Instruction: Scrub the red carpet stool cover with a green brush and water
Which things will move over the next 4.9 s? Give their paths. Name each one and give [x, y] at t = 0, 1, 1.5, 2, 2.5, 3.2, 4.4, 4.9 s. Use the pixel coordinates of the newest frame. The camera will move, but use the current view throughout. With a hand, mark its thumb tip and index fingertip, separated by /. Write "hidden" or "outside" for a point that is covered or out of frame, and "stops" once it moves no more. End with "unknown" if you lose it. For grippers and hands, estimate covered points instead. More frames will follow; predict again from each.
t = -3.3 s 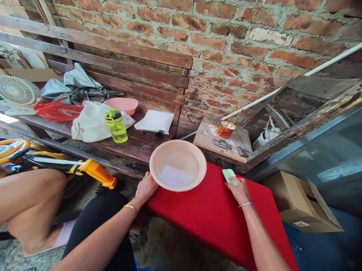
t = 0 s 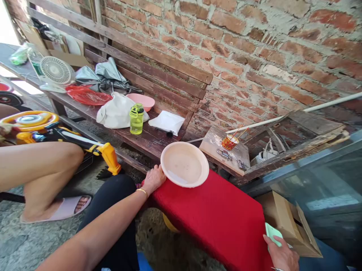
light green scrub brush: [274, 235] [240, 221] [252, 235] [209, 226] outside outside [225, 243] [203, 224]
right hand: [266, 230]/[267, 234] [235, 223]/[238, 222] [247, 238]/[250, 236] [209, 238]/[209, 228] outside outside [224, 255]/[226, 245] [201, 237]/[202, 228]

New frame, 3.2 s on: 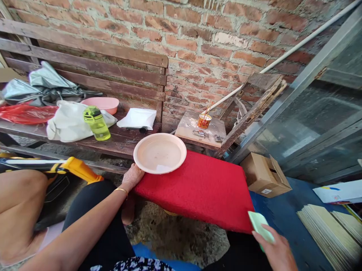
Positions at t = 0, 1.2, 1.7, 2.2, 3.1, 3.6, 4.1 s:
light green scrub brush: [261, 227] [209, 207] [188, 199] [192, 198] [223, 204] [195, 187] hidden
right hand: [255, 230]/[258, 226] [208, 216]/[210, 208] [187, 209]/[188, 202] [189, 206]/[193, 200] [220, 210]/[223, 205] [193, 194]/[195, 190] unknown

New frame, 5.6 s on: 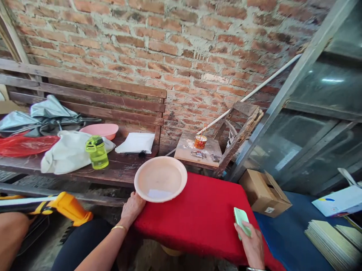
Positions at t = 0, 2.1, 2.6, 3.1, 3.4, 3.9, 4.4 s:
light green scrub brush: [242, 221] [228, 213] [216, 193] [207, 179] [254, 203] [203, 184] [235, 198]
right hand: [236, 221]/[241, 221] [234, 226]/[230, 225] [227, 228]/[225, 220] [225, 229]/[220, 225] [223, 231]/[220, 230] [227, 229]/[222, 227] [233, 230]/[228, 227]

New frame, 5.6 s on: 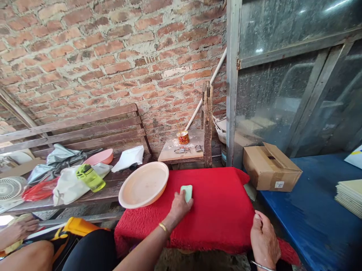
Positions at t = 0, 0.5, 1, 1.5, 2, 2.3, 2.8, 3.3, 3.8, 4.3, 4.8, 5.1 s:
light green scrub brush: [186, 194] [205, 197] [225, 213] [188, 215] [241, 228] [173, 196] [228, 223] [194, 212] [193, 211] [190, 210] [263, 222] [226, 207]
left hand: [191, 200]/[186, 192] [209, 205]/[204, 196] [233, 232]/[225, 213] [191, 228]/[190, 211] [245, 245]/[236, 219] [178, 202]/[174, 193] [230, 243]/[224, 217] [194, 212]/[192, 203] [172, 221]/[175, 207] stops
right hand: [258, 215]/[255, 212] [257, 215]/[255, 211] [260, 214]/[259, 212] [261, 214]/[258, 212] [263, 213]/[259, 213] [261, 213]/[258, 212] [259, 212]/[258, 213] [249, 212]/[252, 211] [193, 214]/[202, 206] [187, 219]/[188, 208] [256, 225]/[261, 219] [219, 214]/[225, 206]

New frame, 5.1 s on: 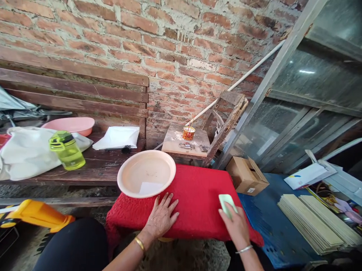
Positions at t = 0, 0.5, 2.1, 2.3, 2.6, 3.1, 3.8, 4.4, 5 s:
light green scrub brush: [228, 205] [255, 212] [278, 250] [247, 230] [189, 221] [245, 227] [214, 211] [166, 210] [139, 214]
left hand: [176, 212]/[178, 201] [177, 213]/[178, 201] [174, 211]/[176, 202] [174, 211]/[176, 202] [174, 211]/[176, 202] [171, 214]/[174, 206] [128, 192]/[124, 189] stops
right hand: [222, 210]/[224, 204] [245, 208]/[249, 207] [272, 244]/[274, 244] [241, 229]/[243, 227] [191, 232]/[190, 222] [236, 230]/[240, 227] [207, 214]/[212, 210] [163, 219]/[168, 208] [137, 221]/[141, 212]

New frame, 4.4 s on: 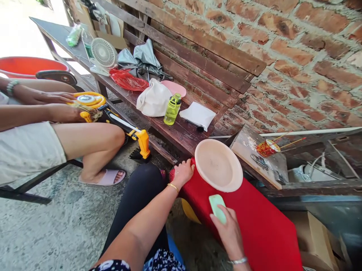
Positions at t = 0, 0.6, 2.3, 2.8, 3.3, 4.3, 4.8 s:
light green scrub brush: [218, 209] [199, 193] [259, 231] [211, 211] [260, 243] [218, 225] [250, 251]
right hand: [215, 215]/[218, 207] [197, 199]/[199, 192] [252, 229]/[256, 230] [209, 217]/[212, 210] [253, 243]/[256, 244] [212, 231]/[214, 224] [243, 255]/[248, 250]

